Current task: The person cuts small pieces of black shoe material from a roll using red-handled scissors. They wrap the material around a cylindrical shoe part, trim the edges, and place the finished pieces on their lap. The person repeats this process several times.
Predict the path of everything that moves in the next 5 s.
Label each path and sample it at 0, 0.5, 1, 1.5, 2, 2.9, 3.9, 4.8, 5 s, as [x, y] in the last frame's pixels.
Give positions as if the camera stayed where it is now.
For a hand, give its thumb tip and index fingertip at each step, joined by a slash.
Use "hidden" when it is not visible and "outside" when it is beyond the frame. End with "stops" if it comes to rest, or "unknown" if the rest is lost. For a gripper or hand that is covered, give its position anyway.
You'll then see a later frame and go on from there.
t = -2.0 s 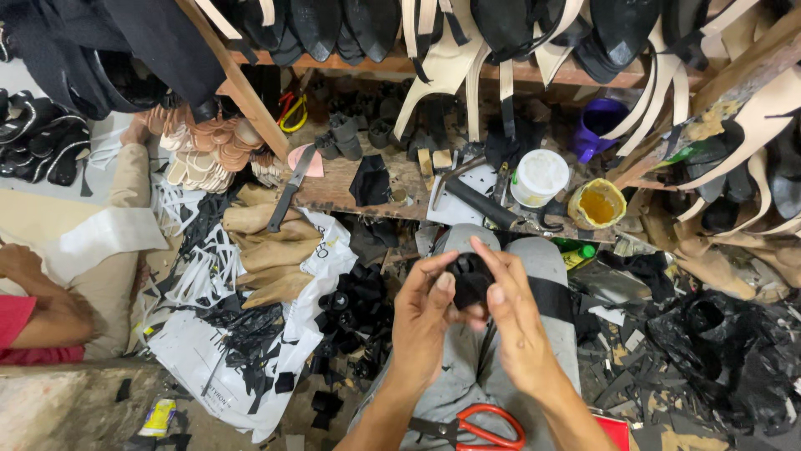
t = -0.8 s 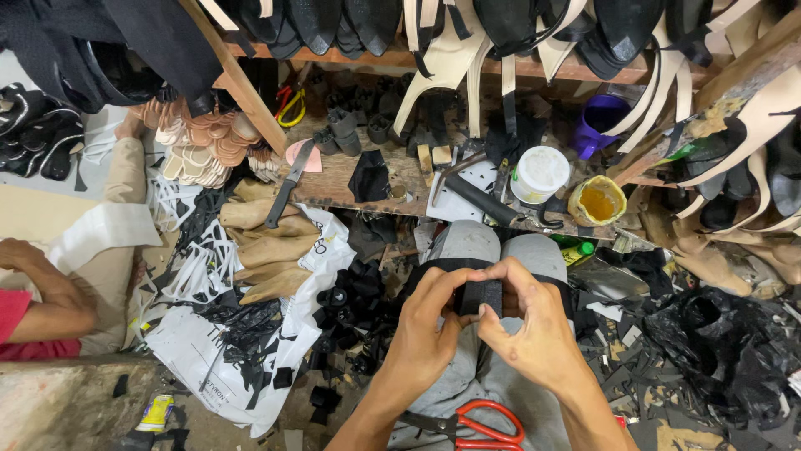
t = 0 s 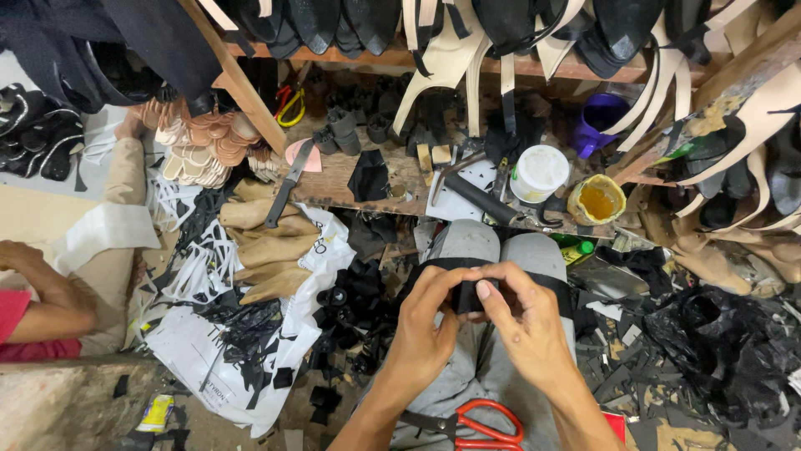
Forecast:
black wrapped heel block: [471, 297] [472, 279] [470, 284] [311, 296] hidden hidden hidden hidden hidden
black shoe material strip: [551, 289] [551, 289] [551, 289] [551, 289] [551, 289] [551, 289] [517, 298] [652, 327] [652, 327]
left hand: [450, 314]/[475, 273] [467, 305]/[463, 259] [477, 308]/[472, 279] [328, 284]/[311, 275] [326, 287]/[309, 274] [398, 258]/[394, 244] [489, 298]/[493, 268] [351, 90]/[311, 74] [337, 82]/[303, 61]
right hand: [483, 285]/[477, 282] [481, 304]/[480, 253] [494, 275]/[484, 266] [506, 275]/[489, 267] [506, 279]/[491, 273] [483, 307]/[477, 296] [544, 354]/[478, 293] [630, 323]/[628, 304] [627, 326]/[612, 319]

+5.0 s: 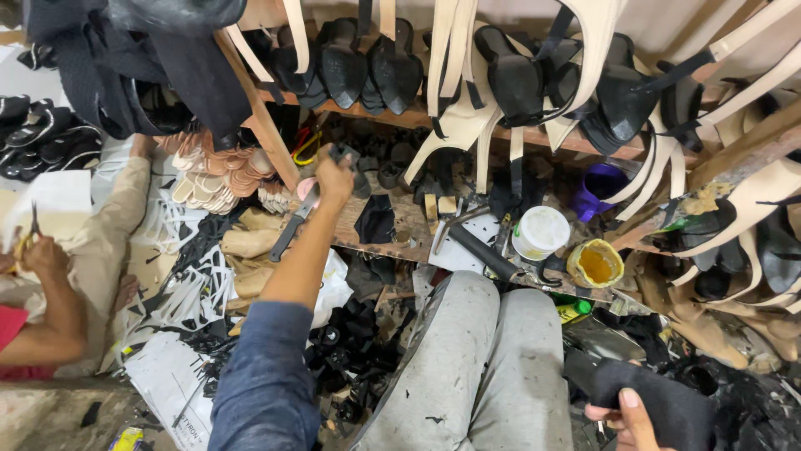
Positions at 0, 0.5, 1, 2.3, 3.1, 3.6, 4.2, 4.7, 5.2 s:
grey cylindrical heel block: [344, 157] [448, 281] [471, 311] [465, 317] [460, 320] [464, 313] [466, 318] [468, 327] [478, 334]
black shoe material strip: [651, 398] [588, 339] [554, 329] [541, 334] [535, 335] [535, 340] [544, 335] [573, 364] [560, 359]
left hand: [357, 133]/[327, 112] [437, 282]/[451, 257] [460, 330]/[464, 277] [460, 336]/[457, 279] [482, 343]/[455, 280] [466, 313]/[466, 285] [487, 333]/[470, 278] [478, 349]/[474, 301] [498, 369]/[482, 306]
right hand: [625, 395]/[610, 386] [571, 336]/[574, 321] [532, 326]/[541, 312] [517, 331]/[530, 316] [505, 336]/[518, 320] [489, 336]/[498, 334] [510, 333]/[521, 315] [529, 349]/[550, 342] [508, 339]/[520, 333]

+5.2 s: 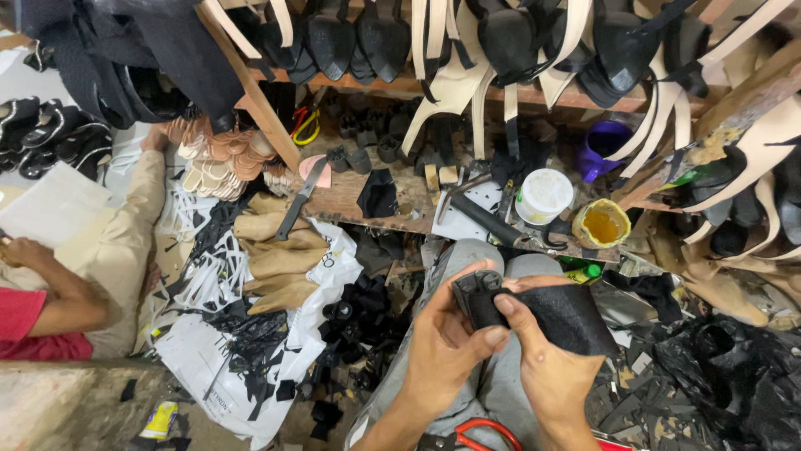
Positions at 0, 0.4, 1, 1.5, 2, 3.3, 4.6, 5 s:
grey cylindrical heel block: [478, 297] [480, 298] [486, 296] [483, 302] [475, 319] [473, 304] [477, 299] [482, 308]
black shoe material strip: [558, 316] [581, 335] [552, 302] [576, 329] [556, 306] [547, 295] [557, 321] [564, 356]
left hand: [494, 325]/[478, 268] [487, 327]/[472, 277] [462, 297]/[490, 274] [500, 335]/[487, 284] [469, 339]/[481, 292] [482, 328]/[481, 264] [496, 322]/[460, 253] [479, 324]/[463, 263]
right hand: [505, 298]/[517, 292] [535, 320]/[553, 314] [516, 289]/[523, 284] [520, 315]/[536, 308] [510, 297]/[522, 293] [498, 295]/[508, 291] [506, 307]/[519, 298] [510, 324]/[527, 322]

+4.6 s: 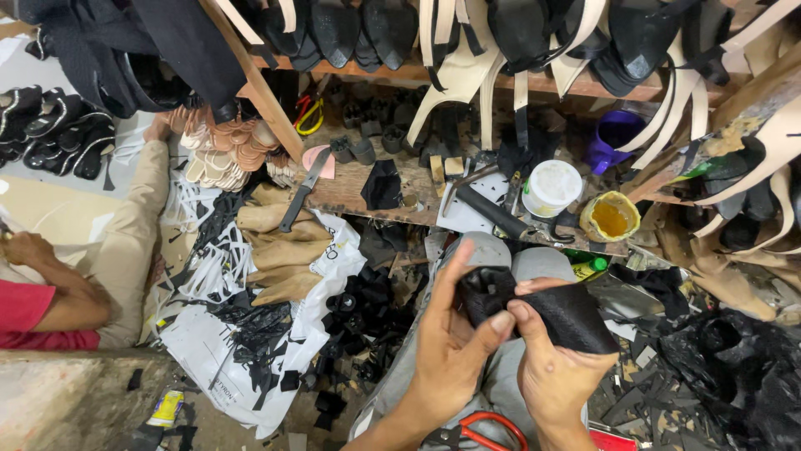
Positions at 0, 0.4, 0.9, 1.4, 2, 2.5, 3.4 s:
grey cylindrical heel block: [484, 293] [489, 303] [474, 311] [480, 294] [422, 267] [472, 311] [483, 302]
black shoe material strip: [566, 317] [574, 353] [547, 335] [548, 304] [508, 290] [540, 299] [539, 299]
red-handled scissors: [464, 433] [464, 433] [464, 433] [464, 433] [456, 439] [578, 354] [618, 295]
left hand: [504, 317]/[467, 247] [486, 319]/[471, 257] [457, 291]/[476, 271] [475, 291]/[480, 254] [408, 243]/[432, 252] [455, 299]/[466, 268] [467, 319]/[482, 293]
right hand: [513, 302]/[527, 293] [517, 320]/[536, 318] [501, 314]/[515, 308] [515, 288]/[520, 278] [486, 448]/[476, 433] [535, 368]/[538, 364] [564, 329]/[575, 324]

